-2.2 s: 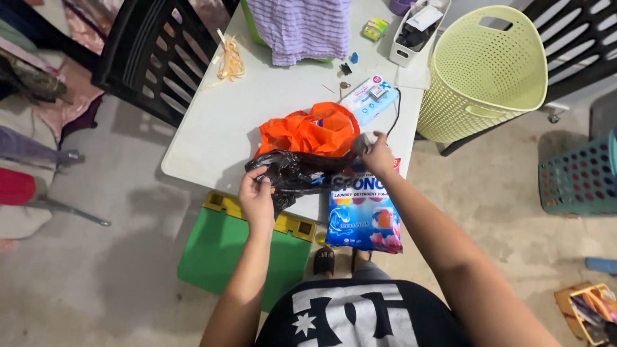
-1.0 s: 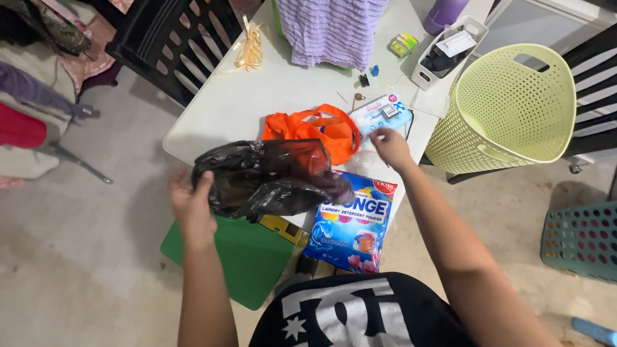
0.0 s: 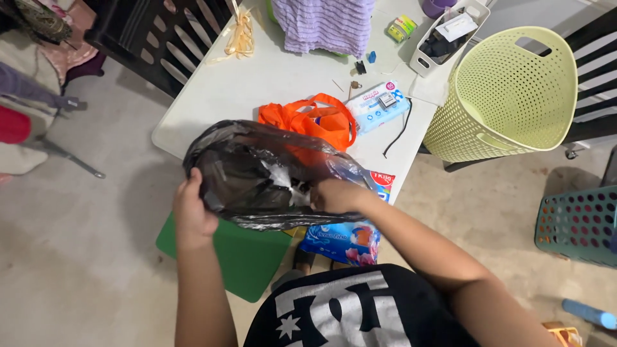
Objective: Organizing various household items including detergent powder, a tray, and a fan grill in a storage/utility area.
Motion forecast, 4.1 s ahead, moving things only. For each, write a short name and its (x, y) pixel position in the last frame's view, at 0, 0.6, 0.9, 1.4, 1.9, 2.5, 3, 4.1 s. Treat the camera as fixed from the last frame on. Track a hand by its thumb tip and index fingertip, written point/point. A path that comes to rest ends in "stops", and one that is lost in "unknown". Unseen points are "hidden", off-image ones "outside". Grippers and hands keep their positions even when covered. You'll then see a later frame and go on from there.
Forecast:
black plastic bag: (270, 175) (275, 182) (278, 181) (284, 178) (288, 174) (297, 169) (295, 170) (297, 182)
small silver and black square device: (388, 99) (388, 99) (388, 99) (388, 99) (388, 99) (388, 99) (386, 93) (290, 166)
left hand: (195, 169)/(208, 163) (206, 177)/(220, 168) (209, 174)/(224, 164) (215, 168)/(228, 156) (219, 166)/(230, 154) (253, 157)/(260, 146) (261, 151)/(258, 140) (306, 174)/(286, 158)
right hand: (313, 204)/(313, 204) (357, 167)/(348, 150) (362, 158)/(362, 151) (377, 147)/(371, 149) (399, 161)/(401, 143) (336, 150)/(327, 146) (378, 106)/(382, 81) (308, 150)/(294, 156)

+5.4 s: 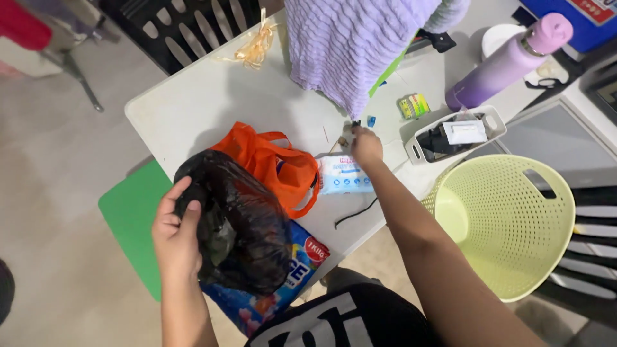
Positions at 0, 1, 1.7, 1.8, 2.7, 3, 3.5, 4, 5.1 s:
black plastic bag: (234, 222) (238, 219) (221, 230) (219, 234) (170, 278) (172, 279) (173, 275) (173, 269) (172, 265)
orange tote bag: (275, 166) (275, 166) (275, 166) (275, 166) (225, 116) (211, 134) (205, 131) stops
black binder clip: (356, 125) hidden (259, 214) hidden hidden hidden hidden hidden hidden
black plastic hook clip: hidden hidden hidden hidden (261, 194) (261, 194) (261, 194) (261, 194) (294, 172)
left hand: (198, 205)/(188, 182) (199, 213)/(186, 196) (173, 219)/(154, 199) (167, 224)/(148, 204) (88, 290)/(76, 268) (96, 293)/(85, 270) (91, 290)/(82, 265) (90, 285)/(83, 263) (94, 284)/(87, 264)
right hand: (356, 141)/(353, 130) (338, 139)/(342, 133) (250, 220)/(246, 215) (231, 243)/(217, 227) (227, 123)/(221, 105) (227, 168)/(217, 154) (307, 185)/(306, 179) (309, 196)/(304, 189) (294, 185)/(300, 185)

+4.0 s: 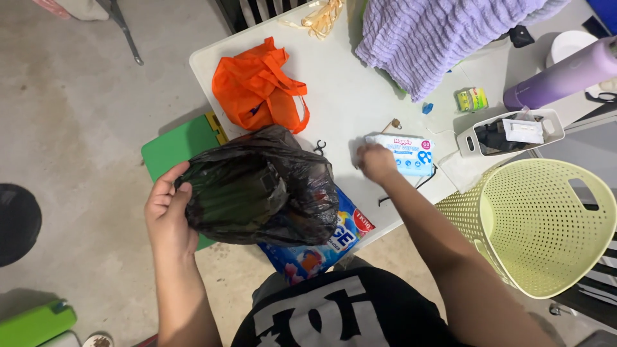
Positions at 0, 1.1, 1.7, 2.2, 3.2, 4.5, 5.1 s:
black plastic bag: (260, 190) (257, 187) (315, 186) (351, 183) (334, 172) (329, 172) (326, 175)
black plastic hook clip: (319, 147) (354, 133) (426, 145) (516, 133) hidden hidden hidden
small wooden stick: (387, 127) (387, 127) (387, 127) (387, 127) (387, 127) hidden (470, 117)
left hand: (190, 187)/(185, 165) (189, 188)/(185, 170) (286, 162)/(274, 134) (329, 150)/(321, 126) (310, 140)/(298, 123) (291, 156)/(277, 140) (286, 165)/(272, 150)
right hand: (363, 159)/(359, 152) (350, 147)/(354, 148) (418, 155)/(411, 161) (499, 138)/(497, 146) (522, 138)/(528, 126) (413, 122)/(415, 112) (451, 115)/(455, 113)

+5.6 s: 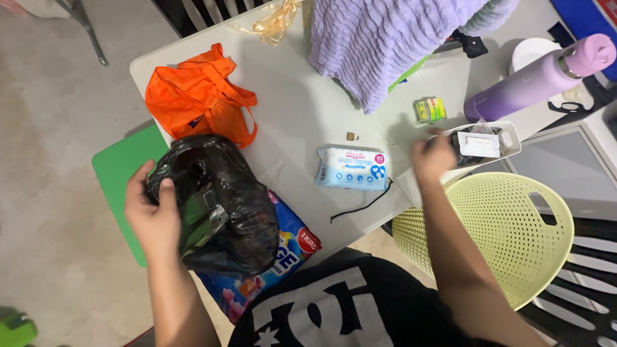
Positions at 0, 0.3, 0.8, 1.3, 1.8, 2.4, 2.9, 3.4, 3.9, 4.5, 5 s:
black plastic bag: (216, 206) (225, 205) (253, 185) (274, 178) (250, 160) (196, 134) (186, 146) (188, 161) (177, 164) (178, 115) (155, 125)
small wooden stick: (418, 149) (425, 161) stops
small brown square piece: (351, 136) (348, 128) (365, 133) hidden hidden hidden hidden hidden hidden hidden hidden
clear plastic wrapper: (282, 169) (282, 169) hidden hidden hidden hidden (320, 180) (337, 158) (218, 165) hidden hidden
left hand: (167, 180)/(151, 164) (189, 164)/(179, 144) (245, 126)/(244, 101) (286, 105)/(292, 80) (217, 107)/(217, 74) (78, 111)/(53, 69) (85, 129)/(55, 94) (109, 157)/(88, 118) (104, 153)/(89, 115) (62, 78)/(33, 21) (31, 106)/(10, 48)
right hand: (422, 140)/(429, 130) (344, 141)/(347, 134) (364, 127)/(362, 133) (339, 161)/(326, 157) (259, 165)/(261, 153) (324, 155)/(316, 138) (318, 186)/(319, 177) (339, 146)/(339, 148) (223, 162)/(218, 152) (276, 114)/(271, 105) (249, 110)/(247, 114)

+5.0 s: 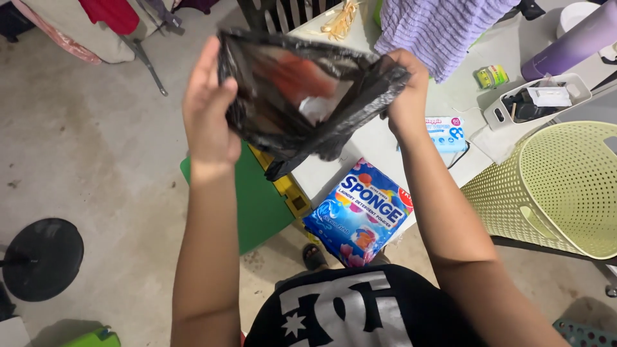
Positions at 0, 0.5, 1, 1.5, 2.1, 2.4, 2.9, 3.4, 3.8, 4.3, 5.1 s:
black plastic bag: (307, 96) (344, 137) (367, 143) (391, 134) stops
orange tote bag: (302, 77) (302, 77) (302, 77) (302, 77) (308, 78) (303, 69) (293, 80) (300, 86) (289, 89) (304, 87) (315, 85)
black fabric sleeve: (281, 168) (296, 158) (309, 150) (252, 129) (239, 88) (281, 78) (256, 86) (271, 94) (283, 70) (311, 111) (306, 103)
left hand: (234, 85)/(217, 40) (307, 107)/(306, 86) (300, 169)/(296, 155) (243, 132)/(247, 126) (235, 91)/(243, 86) (278, 80)/(287, 76) (254, 91)/(261, 86) (265, 96)/(274, 93) (282, 84)/(282, 71) (296, 109)/(298, 107) (307, 93)/(309, 83)
right hand: (382, 72)/(383, 74) (357, 121)/(355, 119) (377, 143)/(376, 131) (359, 90)/(352, 83) (303, 130)/(307, 114) (291, 138)/(283, 135) (301, 109)/(297, 85) (297, 109)/(295, 98) (301, 123)/(295, 110) (325, 115)/(318, 106) (331, 48)/(337, 39)

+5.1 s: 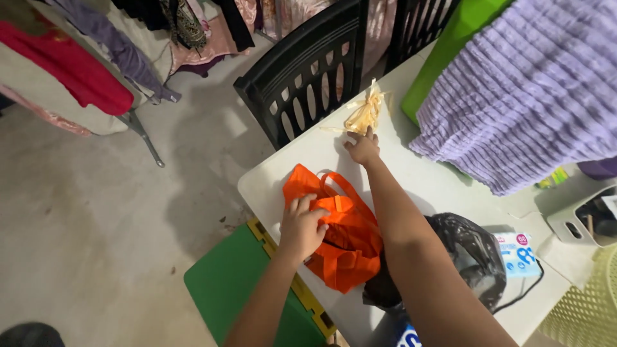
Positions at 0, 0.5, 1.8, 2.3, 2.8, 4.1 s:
black plastic bag: (458, 258) (458, 258) (458, 258) (458, 258) (409, 262) (452, 196)
orange tote bag: (335, 229) (330, 226) (327, 258) (324, 268) (330, 271) outside
cream ribbon bundle: (364, 114) (366, 144) (333, 244) (318, 242) (322, 290) (322, 290)
left hand: (324, 227)/(326, 214) (315, 221)/(309, 203) (303, 212)/(306, 205) (298, 220)/(295, 206) (327, 248)/(296, 205) (546, 333)/(523, 281)
right hand: (343, 144)/(348, 131) (362, 152)/(380, 160) (338, 258)/(334, 251) (320, 253)/(320, 246) (444, 282)/(529, 295) outside

